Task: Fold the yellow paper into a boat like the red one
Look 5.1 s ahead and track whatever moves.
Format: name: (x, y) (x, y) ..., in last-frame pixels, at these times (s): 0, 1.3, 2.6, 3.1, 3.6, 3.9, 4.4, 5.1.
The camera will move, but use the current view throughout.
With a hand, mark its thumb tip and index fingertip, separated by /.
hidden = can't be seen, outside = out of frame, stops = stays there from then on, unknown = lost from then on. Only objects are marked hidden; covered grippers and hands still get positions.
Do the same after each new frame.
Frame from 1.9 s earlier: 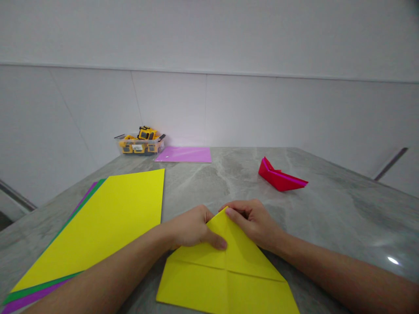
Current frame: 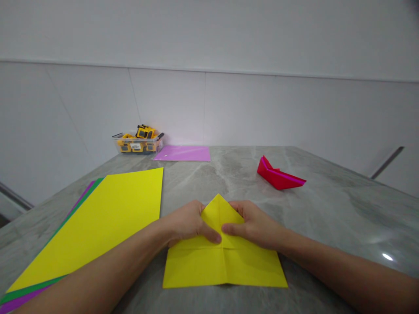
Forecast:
folded yellow paper: (223, 249) (229, 203) (225, 216) (225, 216) (226, 214) (226, 215) (225, 217) (225, 218)
left hand: (222, 244)/(225, 234) (182, 169)/(214, 177) (226, 209)/(225, 193) (223, 213)/(228, 192) (225, 210)/(228, 198) (228, 206)/(228, 193) stops
right hand: (223, 233)/(218, 225) (234, 195)/(228, 188) (228, 201)/(226, 198) (231, 200)/(227, 193) (232, 199)/(230, 193) (231, 200)/(228, 194) (228, 203)/(225, 195) (230, 199)/(223, 192)

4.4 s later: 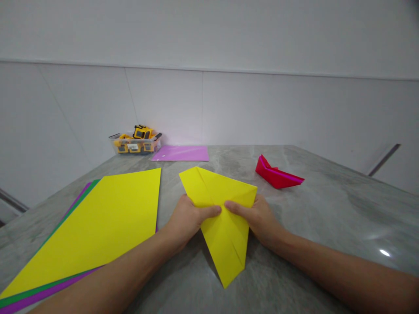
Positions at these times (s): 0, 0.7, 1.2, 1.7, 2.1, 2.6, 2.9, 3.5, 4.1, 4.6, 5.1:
folded yellow paper: (223, 217) (223, 218) (217, 205) (218, 203) (218, 206) (221, 221) (219, 221) (221, 230) (220, 228) (223, 233) (217, 214)
left hand: (224, 208)/(222, 192) (226, 207)/(224, 191) (217, 198)/(213, 187) (217, 195)/(212, 183) (217, 196)/(214, 183) (223, 207)/(222, 195) (215, 195)/(221, 192) (206, 186)/(206, 180) (204, 185)/(204, 179) (188, 174)/(198, 182) (221, 205)/(221, 193)
right hand: (226, 203)/(223, 195) (228, 199)/(221, 192) (222, 215)/(213, 205) (226, 219)/(215, 213) (225, 223)/(213, 215) (229, 200)/(220, 192) (229, 201)/(221, 194) (225, 209)/(220, 213) (227, 198)/(219, 200) (227, 202)/(219, 205) (228, 196)/(222, 194)

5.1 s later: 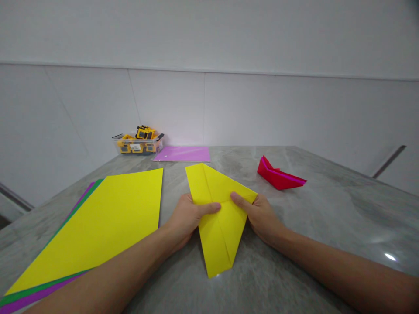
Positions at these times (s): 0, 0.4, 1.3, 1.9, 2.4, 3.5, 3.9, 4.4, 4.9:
folded yellow paper: (219, 215) (220, 215) (219, 215) (217, 214) (216, 213) (214, 240) (208, 214) (232, 216) (235, 240)
left hand: (223, 206)/(223, 194) (225, 205)/(223, 193) (223, 205)/(222, 194) (220, 203)/(216, 194) (220, 203)/(215, 193) (217, 210)/(220, 211) (197, 181)/(197, 179) (209, 201)/(207, 192) (224, 225)/(221, 227)
right hand: (230, 196)/(224, 195) (229, 202)/(226, 201) (232, 187)/(224, 196) (233, 183)/(233, 204) (236, 183)/(236, 207) (233, 210)/(229, 214) (245, 179)/(233, 185) (232, 193)/(231, 179) (230, 208)/(224, 204)

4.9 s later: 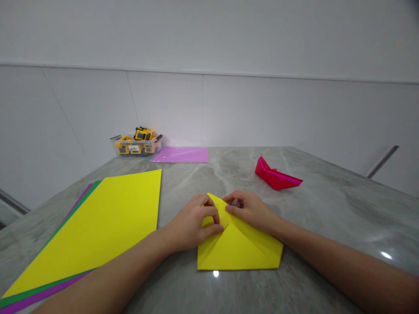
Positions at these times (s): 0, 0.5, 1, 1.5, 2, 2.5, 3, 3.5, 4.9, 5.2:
folded yellow paper: (232, 240) (229, 240) (223, 247) (222, 243) (223, 243) (220, 248) (219, 245) (221, 242) (210, 225) (205, 253)
left hand: (222, 226)/(219, 227) (226, 245)/(216, 228) (228, 248)/(218, 209) (220, 235)/(207, 215) (215, 229)/(208, 215) (214, 228)/(209, 219) (194, 232)/(189, 223) (193, 226)/(190, 224) (200, 213)/(192, 222) (203, 221)/(197, 221)
right hand: (228, 208)/(222, 204) (227, 212)/(220, 203) (226, 232)/(221, 211) (228, 217)/(224, 212) (227, 226)/(225, 212) (223, 228)/(225, 221) (219, 228)/(221, 221) (220, 225)/(224, 218) (218, 232)/(214, 223) (220, 247)/(207, 247)

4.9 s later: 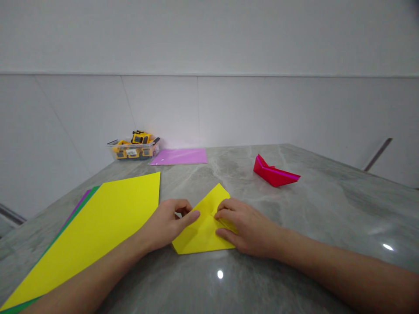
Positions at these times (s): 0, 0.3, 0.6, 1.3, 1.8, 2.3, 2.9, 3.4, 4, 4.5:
folded yellow paper: (211, 225) (207, 254) (203, 255) (201, 258) (199, 260) (207, 276) (212, 256) (214, 250) (219, 245) (220, 242)
left hand: (201, 213)/(192, 223) (203, 222)/(198, 222) (203, 225)/(201, 217) (207, 234)/(204, 216) (201, 238)/(203, 220) (212, 245)/(208, 240) (195, 231)/(198, 230) (191, 228)/(188, 227) (191, 223)/(186, 224) (198, 223)/(186, 225)
right hand: (219, 232)/(215, 223) (222, 246)/(209, 247) (222, 249)/(205, 250) (222, 246)/(202, 253) (222, 250)/(204, 254) (216, 246)/(198, 214) (213, 234)/(216, 227) (219, 228)/(227, 223) (219, 225)/(229, 221) (221, 221)/(231, 218)

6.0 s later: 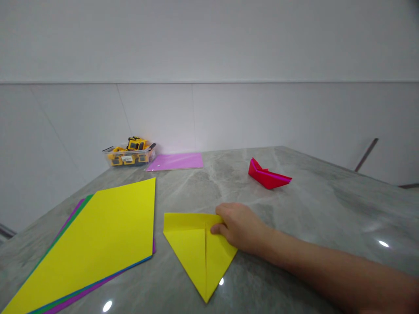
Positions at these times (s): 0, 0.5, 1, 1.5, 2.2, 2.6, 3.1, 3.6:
folded yellow paper: (204, 246) (203, 245) (205, 223) (221, 251) (214, 255) (211, 221) stops
right hand: (214, 228)/(221, 224) (214, 227)/(220, 223) (223, 217)/(227, 220) (221, 208)/(229, 227) (222, 234)/(206, 237) (224, 224)/(214, 221) (219, 222)/(218, 226) (219, 220)/(217, 225)

